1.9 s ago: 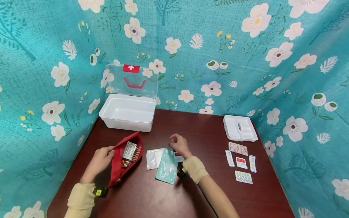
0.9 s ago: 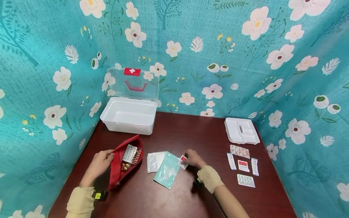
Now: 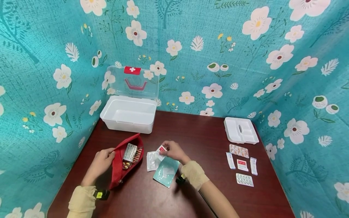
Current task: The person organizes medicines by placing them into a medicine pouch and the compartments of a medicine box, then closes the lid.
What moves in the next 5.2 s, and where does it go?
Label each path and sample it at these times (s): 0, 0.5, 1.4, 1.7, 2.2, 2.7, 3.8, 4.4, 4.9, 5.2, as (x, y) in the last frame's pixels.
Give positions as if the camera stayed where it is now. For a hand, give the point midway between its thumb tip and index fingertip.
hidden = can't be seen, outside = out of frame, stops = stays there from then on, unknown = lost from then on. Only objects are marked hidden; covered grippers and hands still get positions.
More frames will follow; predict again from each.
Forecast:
small red and white sachet: (161, 152) (140, 153) (127, 164) (127, 164) (127, 164) (127, 164) (127, 164) hidden hidden hidden
teal flat packet: (166, 171) (166, 171) (166, 171) (166, 170) (170, 174) (175, 166) (148, 150) (137, 150) (134, 148) (132, 149)
left hand: (118, 150) (119, 150) (117, 150) (118, 150) (117, 151) (117, 151) (122, 150) (127, 149) stops
right hand: (163, 152) (144, 152) (162, 151) (168, 161) (173, 165) (180, 161) (151, 148) (140, 152) (138, 156) (136, 157)

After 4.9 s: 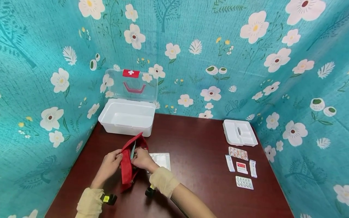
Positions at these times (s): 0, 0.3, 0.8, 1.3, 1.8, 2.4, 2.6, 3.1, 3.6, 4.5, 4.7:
teal flat packet: (133, 152) (130, 153) (131, 164) stops
white gauze packet: (161, 161) (161, 161) (161, 161) (158, 162) (161, 165) (155, 155) (150, 156) (136, 158) (130, 159) (129, 153) (129, 153)
left hand: (127, 153) (125, 153) (120, 153) (120, 152) (119, 153) (121, 153) (121, 153) (121, 154) (121, 153) (116, 152) (115, 152)
right hand: (137, 160) (135, 160) (157, 151) (163, 161) (168, 164) (160, 151) (153, 151) (140, 154) (136, 156) (139, 173) (127, 184)

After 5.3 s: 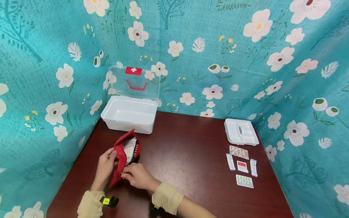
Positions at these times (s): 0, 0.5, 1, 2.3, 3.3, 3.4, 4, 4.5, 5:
red zippered pouch: (124, 156) (132, 144) (133, 143) (126, 157) (122, 161) (122, 161) (123, 143) (128, 122) (129, 112)
left hand: (120, 149) (130, 158) (122, 160) (102, 163) (110, 177) (109, 176) (107, 150) (108, 121) (109, 105)
right hand: (125, 177) (128, 166) (127, 165) (158, 142) (146, 149) (146, 150) (150, 138) (154, 123) (153, 117)

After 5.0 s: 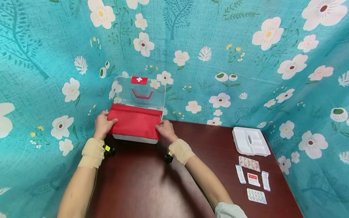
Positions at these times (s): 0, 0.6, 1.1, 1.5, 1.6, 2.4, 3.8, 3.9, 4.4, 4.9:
red zippered pouch: (135, 122) (137, 118) (139, 120) (138, 121) (138, 123) (141, 128) stops
white compartment tray: (251, 141) (251, 141) (251, 141) (251, 141) (251, 141) (251, 141) (251, 141) (250, 141) (248, 141) (235, 138)
left hand: (114, 115) (119, 109) (125, 112) (127, 116) (128, 118) (139, 122) (240, 141) (244, 142) (242, 145) (227, 141)
right hand: (159, 126) (159, 124) (159, 125) (156, 126) (155, 128) (186, 128) (273, 148) (274, 148) (270, 150) (256, 148)

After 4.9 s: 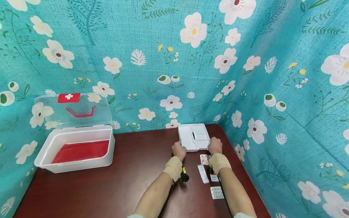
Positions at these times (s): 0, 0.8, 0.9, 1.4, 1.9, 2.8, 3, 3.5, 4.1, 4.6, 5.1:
white compartment tray: (194, 137) (156, 166) (153, 170) stops
blister pack of orange capsules: (206, 159) (206, 159) (206, 159) (206, 159) (206, 158) (191, 154) (181, 155) (164, 159) (146, 164) (141, 169) (139, 176)
left hand: (184, 143) (141, 178) (139, 182) (136, 181) stops
right hand: (214, 143) (178, 174) (177, 178) (204, 156) (211, 155) (196, 149) (187, 151) (170, 155) (151, 156) (145, 160) (144, 168)

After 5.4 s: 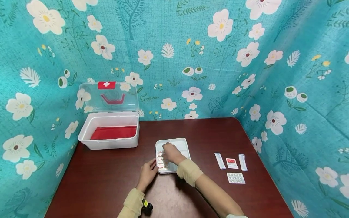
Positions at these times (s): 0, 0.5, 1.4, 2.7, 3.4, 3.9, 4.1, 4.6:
wrapped adhesive bandage: (220, 160) (220, 160) (219, 160) (197, 149) (180, 151) (178, 155) stops
right hand: (166, 153) (181, 140) (223, 158) (201, 149) (183, 152) (181, 153) (183, 153) (187, 155)

